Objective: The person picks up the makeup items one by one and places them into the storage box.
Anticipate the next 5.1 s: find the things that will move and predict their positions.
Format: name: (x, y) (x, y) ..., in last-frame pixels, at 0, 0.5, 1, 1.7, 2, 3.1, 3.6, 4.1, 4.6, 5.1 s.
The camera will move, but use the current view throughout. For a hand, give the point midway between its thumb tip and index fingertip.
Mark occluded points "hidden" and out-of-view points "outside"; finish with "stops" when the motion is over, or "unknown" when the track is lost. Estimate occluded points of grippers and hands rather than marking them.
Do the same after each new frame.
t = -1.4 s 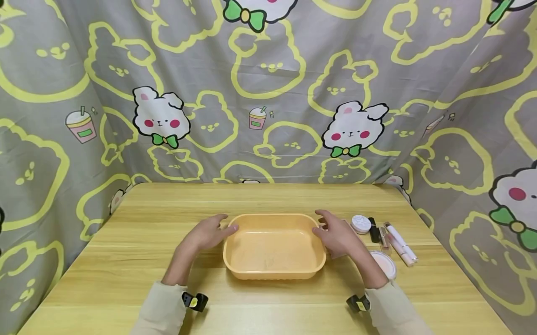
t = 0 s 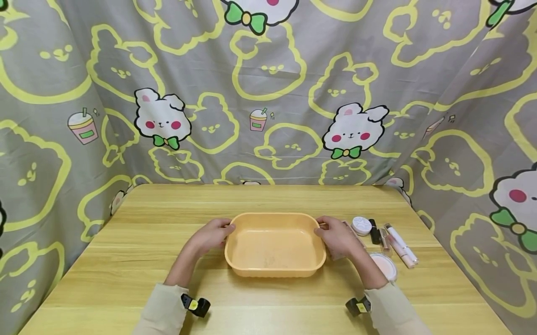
right hand: (315, 226) (315, 226) (315, 227) (315, 226) (315, 227) (333, 216) (340, 219) (343, 224) (341, 227) (342, 241)

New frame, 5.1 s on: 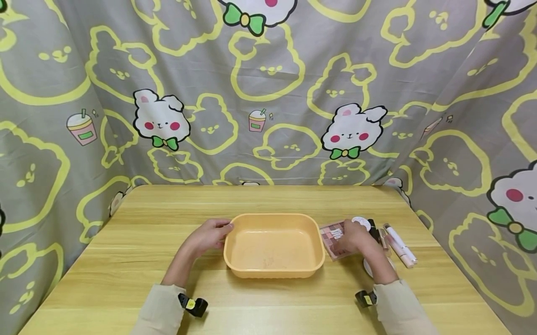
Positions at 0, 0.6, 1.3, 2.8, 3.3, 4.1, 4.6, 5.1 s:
square eyeshadow palette: (339, 240) (340, 241) (340, 243) (339, 241) (339, 237) (338, 233) (339, 230) (340, 222)
right hand: (341, 241) (340, 246) (341, 248) (345, 232) (348, 227) (350, 220) (351, 216) (355, 209)

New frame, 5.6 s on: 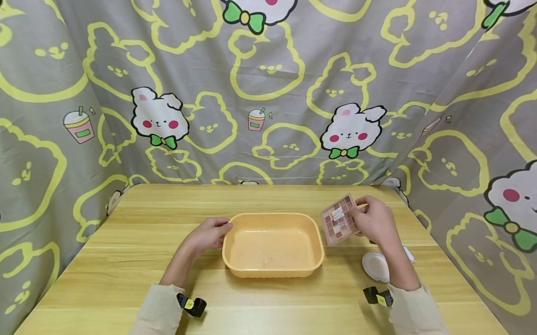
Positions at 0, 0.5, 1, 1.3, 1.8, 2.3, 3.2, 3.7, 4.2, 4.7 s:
square eyeshadow palette: (341, 220) (336, 219) (322, 223) (315, 226) (299, 232) (281, 238) (266, 241) (258, 241) (253, 242) (253, 245)
right hand: (356, 206) (352, 206) (337, 210) (326, 213) (307, 220) (289, 227) (275, 229) (269, 231) (268, 235) (268, 238)

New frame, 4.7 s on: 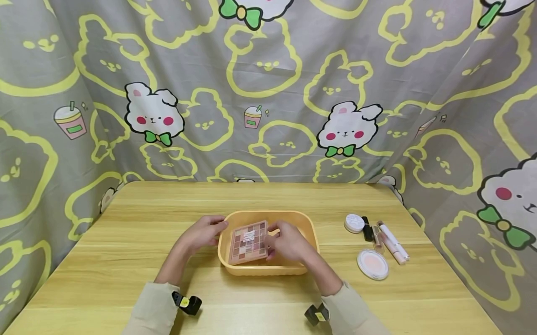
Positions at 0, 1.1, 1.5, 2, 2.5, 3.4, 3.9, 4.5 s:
right hand: (264, 236) (263, 245) (264, 247) (264, 249) (263, 248) (269, 237) (276, 227) (296, 217)

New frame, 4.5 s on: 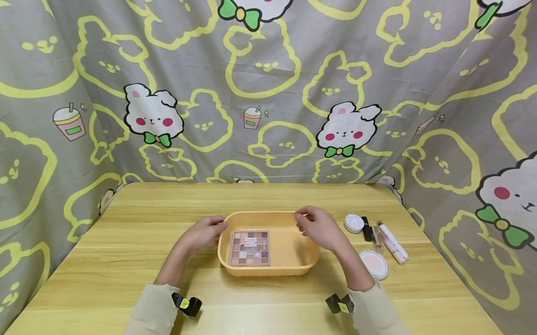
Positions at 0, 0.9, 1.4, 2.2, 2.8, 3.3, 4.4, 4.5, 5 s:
round pink powder compact: (373, 264) (373, 264) (373, 264) (373, 264) (373, 264) (373, 264) (367, 262) (364, 261) (358, 259)
right hand: (296, 217) (321, 213) (337, 218) (358, 239) (369, 244) (372, 250) (374, 256) (372, 255) (368, 252)

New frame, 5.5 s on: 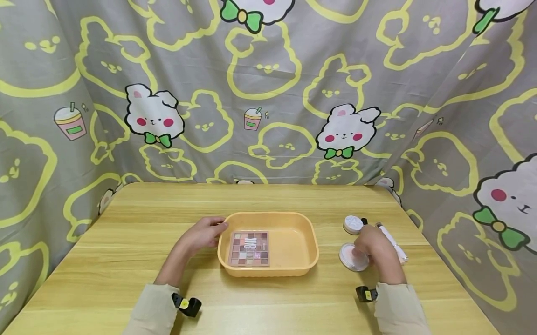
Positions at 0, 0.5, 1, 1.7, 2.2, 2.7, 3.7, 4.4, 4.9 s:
round pink powder compact: (354, 257) (353, 256) (351, 255) (351, 255) (351, 254) (350, 252) (348, 246) (344, 232) (339, 225)
right hand: (362, 251) (354, 252) (352, 251) (351, 249) (349, 250) (351, 248) (352, 238) (349, 226) (343, 218)

